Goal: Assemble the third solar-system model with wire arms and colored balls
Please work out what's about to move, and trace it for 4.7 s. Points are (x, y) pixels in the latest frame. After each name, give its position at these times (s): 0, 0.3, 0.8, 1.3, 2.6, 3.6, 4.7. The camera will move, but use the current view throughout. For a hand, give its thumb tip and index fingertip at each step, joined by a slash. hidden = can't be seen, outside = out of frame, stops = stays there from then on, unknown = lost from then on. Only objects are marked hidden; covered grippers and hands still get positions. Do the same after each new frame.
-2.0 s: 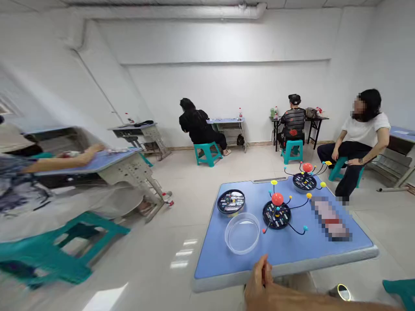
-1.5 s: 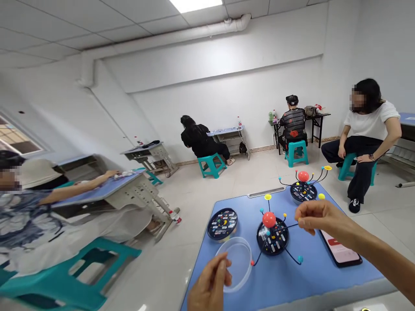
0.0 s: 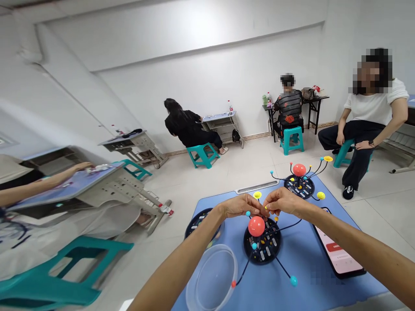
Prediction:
assembled solar-system model with red sun: (262, 240) (262, 240) (262, 240) (262, 240) (263, 241) (206, 291) (213, 287)
empty clear plastic tub: (212, 278) (212, 278) (212, 278) (212, 278) (212, 278) (212, 278) (217, 298)
tiny yellow planet ball: (266, 207) hidden hidden hidden (249, 215) hidden hidden
left hand: (262, 214)/(267, 217) (263, 218)/(266, 217) (258, 219)/(265, 218) (257, 216)/(264, 217) (246, 238)/(244, 246) (179, 301)/(184, 299) (193, 286)/(201, 276)
right hand: (269, 210)/(265, 212) (270, 212)/(264, 216) (267, 212)/(259, 220) (269, 216)/(266, 221) (284, 242)/(287, 254) (235, 277)/(237, 291) (238, 269)/(242, 284)

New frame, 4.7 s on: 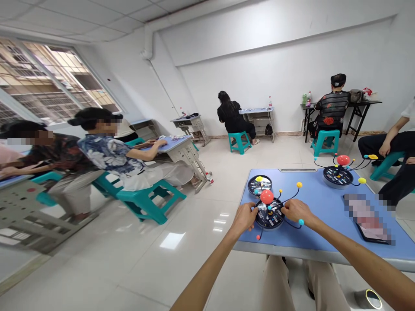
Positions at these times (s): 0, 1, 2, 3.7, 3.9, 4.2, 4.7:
assembled solar-system model with red sun: (269, 213) (289, 196) (296, 178) stops
empty clear plastic tub: (269, 222) (287, 204) (295, 186) stops
black printed base disc: (260, 185) (260, 185) (260, 185) (266, 200) (273, 212) (278, 214) (281, 213)
clear tub of colored balls and arms: (258, 193) (258, 193) (258, 193) (265, 208) (272, 221) (277, 225) (277, 230)
left hand: (258, 209)/(260, 208) (276, 192)/(280, 198) (286, 177)/(287, 177) (257, 197)/(257, 193) unknown
right hand: (285, 209)/(288, 218) (301, 194)/(304, 200) (302, 180)/(304, 181) (266, 217)/(263, 190) (275, 232)/(268, 201) (280, 234)/(276, 202) (281, 231)/(276, 204)

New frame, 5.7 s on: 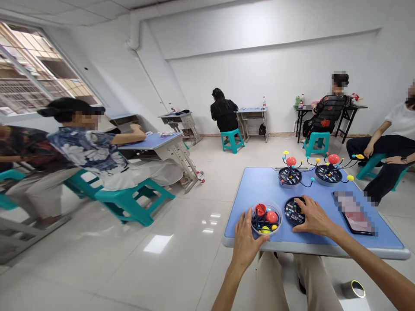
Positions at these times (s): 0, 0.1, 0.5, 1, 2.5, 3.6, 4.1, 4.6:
short black center post: hidden hidden hidden hidden (280, 229) (312, 197) (303, 199) (301, 203)
left hand: (265, 235)/(252, 208) (266, 234)/(252, 207) (266, 234)/(253, 207) (267, 232)/(252, 208) (270, 227)/(276, 217) (299, 222)/(295, 211) (298, 221)/(297, 215) (297, 221)/(298, 220)
right hand: (295, 230)/(295, 199) (294, 230)/(295, 200) (295, 224)/(296, 200) (256, 214)/(259, 220) (280, 227)/(281, 234) (305, 198)/(305, 202) (302, 202)/(300, 206) (302, 205)/(302, 210)

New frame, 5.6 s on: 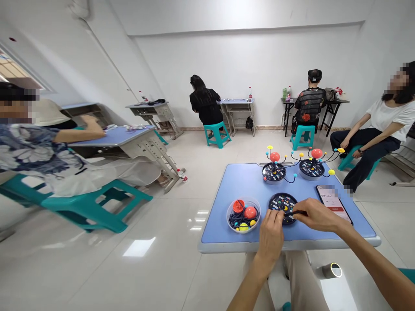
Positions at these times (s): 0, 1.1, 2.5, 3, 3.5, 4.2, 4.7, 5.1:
short black center post: (298, 213) (285, 199) stops
thin curved black wire arm: hidden hidden hidden hidden hidden (250, 201) (276, 223) (269, 213)
left hand: (279, 217)/(287, 210) (286, 221)/(275, 204) (286, 221)/(275, 204) (259, 241)/(259, 228) (236, 234)/(233, 223) (230, 222)/(238, 221) (243, 213)/(244, 213) (246, 208)/(246, 211)
right hand: (296, 215)/(302, 223) (284, 202)/(284, 205) (293, 202)/(290, 201) (265, 217)/(263, 219) (244, 209)/(246, 211) (249, 207)/(250, 209) (271, 227)/(265, 226) (273, 209)/(267, 215)

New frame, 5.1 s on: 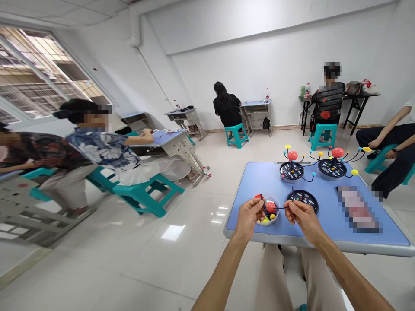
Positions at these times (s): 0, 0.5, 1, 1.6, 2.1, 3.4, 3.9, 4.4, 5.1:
thin curved black wire arm: (287, 206) (289, 203) (293, 209) (308, 214) (311, 216) (312, 219) (312, 218) (311, 218) (322, 218)
black connector rod: (263, 203) (262, 208) (267, 219) (274, 225) (275, 228) (280, 227) (281, 225) (281, 225) (294, 223)
left hand: (266, 200)/(265, 203) (266, 210)/(269, 210) (269, 220)/(269, 218) (278, 226)/(280, 224) (273, 229)/(273, 223) (281, 230)/(280, 225) (283, 227)/(282, 223) (285, 227)/(283, 222) (301, 223)/(298, 223)
right hand: (290, 203)/(285, 208) (288, 202)/(285, 207) (291, 208)/(290, 211) (301, 214)/(297, 217) (304, 215)/(299, 221) (310, 215)/(305, 223) (311, 214)/(305, 221) (310, 214)/(305, 222) (315, 218)/(310, 223)

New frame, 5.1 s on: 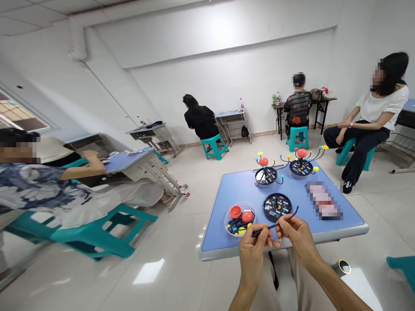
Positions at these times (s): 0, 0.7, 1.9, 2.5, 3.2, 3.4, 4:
thin curved black wire arm: (287, 219) (304, 195) (294, 185) (295, 190) (296, 194) stops
black connector rod: (263, 230) (279, 201) (278, 194) (279, 199) (281, 202) (282, 204) (279, 207)
left hand: (268, 228)/(268, 228) (277, 202)/(279, 200) (276, 197)/(277, 194) (275, 200)/(278, 207) (274, 206)/(277, 209) (274, 208)/(277, 209) (272, 211)/(274, 205)
right hand: (279, 220)/(278, 226) (291, 196)/(292, 199) (284, 187)/(288, 188) (285, 193)/(288, 193) (291, 202)/(290, 203) (286, 205)/(283, 203) (283, 204)/(281, 205)

